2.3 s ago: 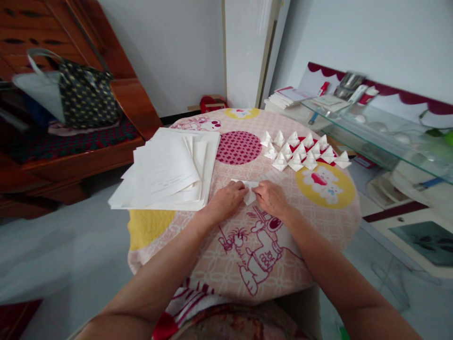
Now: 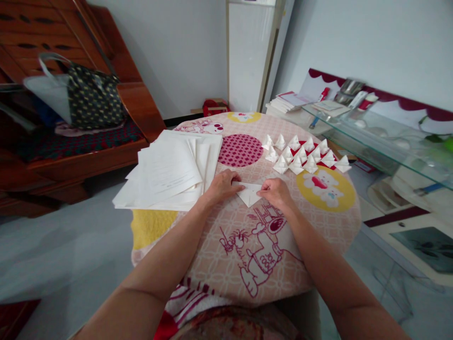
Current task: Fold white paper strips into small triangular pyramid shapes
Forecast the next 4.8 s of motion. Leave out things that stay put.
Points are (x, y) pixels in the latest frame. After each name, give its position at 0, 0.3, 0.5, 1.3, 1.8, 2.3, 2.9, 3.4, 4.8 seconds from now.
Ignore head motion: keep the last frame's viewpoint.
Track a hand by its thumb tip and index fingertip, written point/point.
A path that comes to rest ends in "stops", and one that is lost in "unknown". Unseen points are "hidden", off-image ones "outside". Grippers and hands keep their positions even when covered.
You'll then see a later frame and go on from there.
white folded paper piece: (249, 194) (250, 194) (252, 190) (256, 180) (251, 189) stops
left hand: (240, 187)/(240, 182) (240, 191)/(238, 189) (241, 188)/(240, 186) (237, 184)/(246, 183) (240, 198)/(245, 202) (237, 193)/(238, 194) (237, 189)/(234, 192) (237, 189)/(234, 192) (241, 196)/(253, 196)
right hand: (259, 193)/(261, 194) (259, 194)/(261, 194) (263, 188)/(265, 181) (271, 182)/(268, 181) (262, 199)/(259, 204) (261, 194)/(260, 199) (260, 191)/(260, 194) stops

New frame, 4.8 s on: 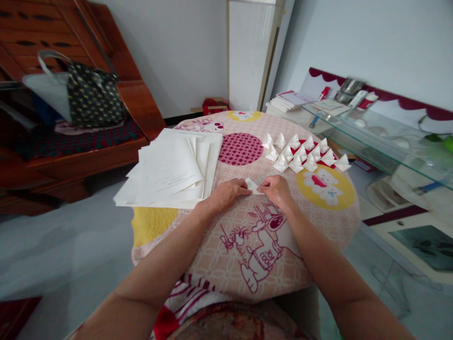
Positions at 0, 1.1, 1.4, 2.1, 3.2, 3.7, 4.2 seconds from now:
white folded paper piece: (252, 186) (253, 187) (254, 188) (249, 185) (247, 186) (258, 174) (260, 175)
left hand: (241, 194)/(253, 194) (242, 193)/(252, 195) (244, 193)/(252, 195) (239, 194)/(247, 198) (238, 191)/(235, 187) (249, 176)/(249, 168) (256, 172)/(250, 176)
right hand: (259, 189)/(261, 190) (263, 193)/(259, 193) (273, 191)/(270, 191) (256, 191)/(253, 190) (255, 192)/(254, 191) (258, 182)/(261, 185) (255, 181)/(255, 182)

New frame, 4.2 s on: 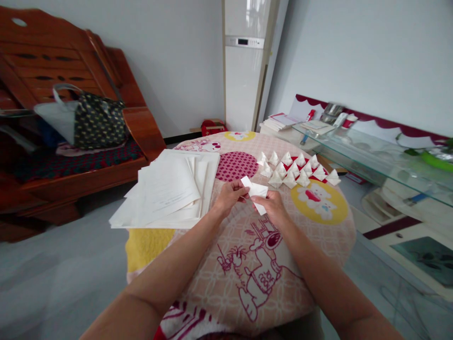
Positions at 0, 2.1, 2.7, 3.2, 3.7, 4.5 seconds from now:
white folded paper piece: (256, 192) (254, 197) (250, 192) (251, 200) (251, 204) (250, 205)
left hand: (253, 189)/(247, 193) (251, 192)/(246, 190) (247, 185)/(242, 184) (252, 192)/(251, 194) (256, 197)/(253, 194) (258, 199)/(252, 197)

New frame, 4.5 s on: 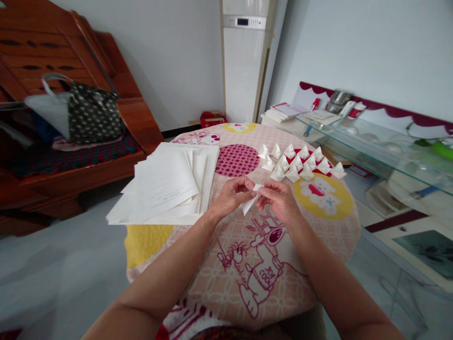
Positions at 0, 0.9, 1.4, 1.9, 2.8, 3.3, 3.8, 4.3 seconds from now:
white folded paper piece: (251, 200) (250, 202) (252, 200) (251, 202) (250, 204) (253, 199) (259, 186) (251, 193)
left hand: (259, 194)/(252, 191) (259, 194)/(252, 196) (255, 190)/(252, 188) (256, 189)/(251, 186) (256, 191)/(251, 187) (254, 187)/(254, 187) (250, 196)/(249, 187) (248, 188)/(242, 189)
right hand: (259, 190)/(261, 193) (255, 194)/(257, 197) (257, 192)/(256, 195) (260, 190)/(256, 193) (259, 191)/(263, 197) (265, 189)/(268, 194) (279, 180)/(280, 186) (262, 190)/(258, 184)

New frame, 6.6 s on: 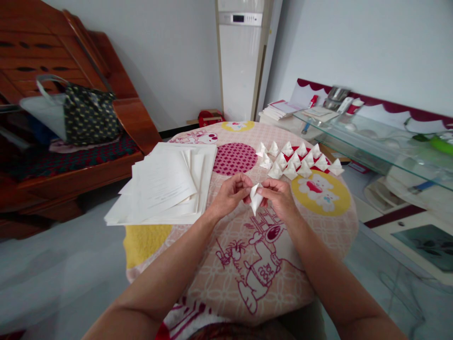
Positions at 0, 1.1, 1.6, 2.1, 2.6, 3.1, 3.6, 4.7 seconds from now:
white folded paper piece: (256, 198) (257, 197) (255, 198) (249, 193) (253, 184) (253, 189) (252, 186) (253, 185)
left hand: (256, 189)/(250, 188) (255, 186)/(252, 188) (255, 186)/(250, 191) (248, 180)/(242, 187) (251, 184)/(245, 191) (249, 189)/(251, 187) stops
right hand: (256, 190)/(259, 194) (257, 186)/(257, 192) (258, 186)/(260, 195) (256, 190)/(256, 195) (264, 186)/(260, 190) (260, 191)/(258, 190) (260, 192)/(256, 186) (260, 187)/(256, 186)

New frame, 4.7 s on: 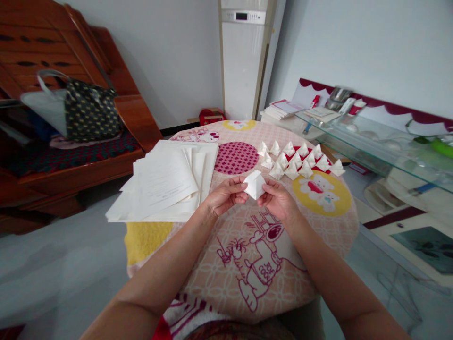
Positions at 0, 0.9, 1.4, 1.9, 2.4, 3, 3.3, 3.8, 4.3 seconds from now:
white folded paper piece: (255, 184) (256, 183) (256, 182) (256, 188) (251, 199) (250, 201) (251, 201) (252, 199) (253, 193)
left hand: (250, 187)/(249, 183) (257, 195)/(255, 182) (258, 195)/(253, 181) (254, 197)/(253, 182) (245, 199)/(238, 205) (242, 197)/(239, 199) (246, 196)/(242, 195) (247, 196)/(245, 193) (254, 189)/(247, 188)
right hand: (262, 186)/(257, 185) (260, 186)/(259, 186) (261, 186)/(259, 185) (262, 194)/(265, 197) (258, 198)/(257, 198) (258, 198)/(257, 196) (258, 198)/(256, 198) (260, 196)/(254, 196) (258, 188)/(258, 189)

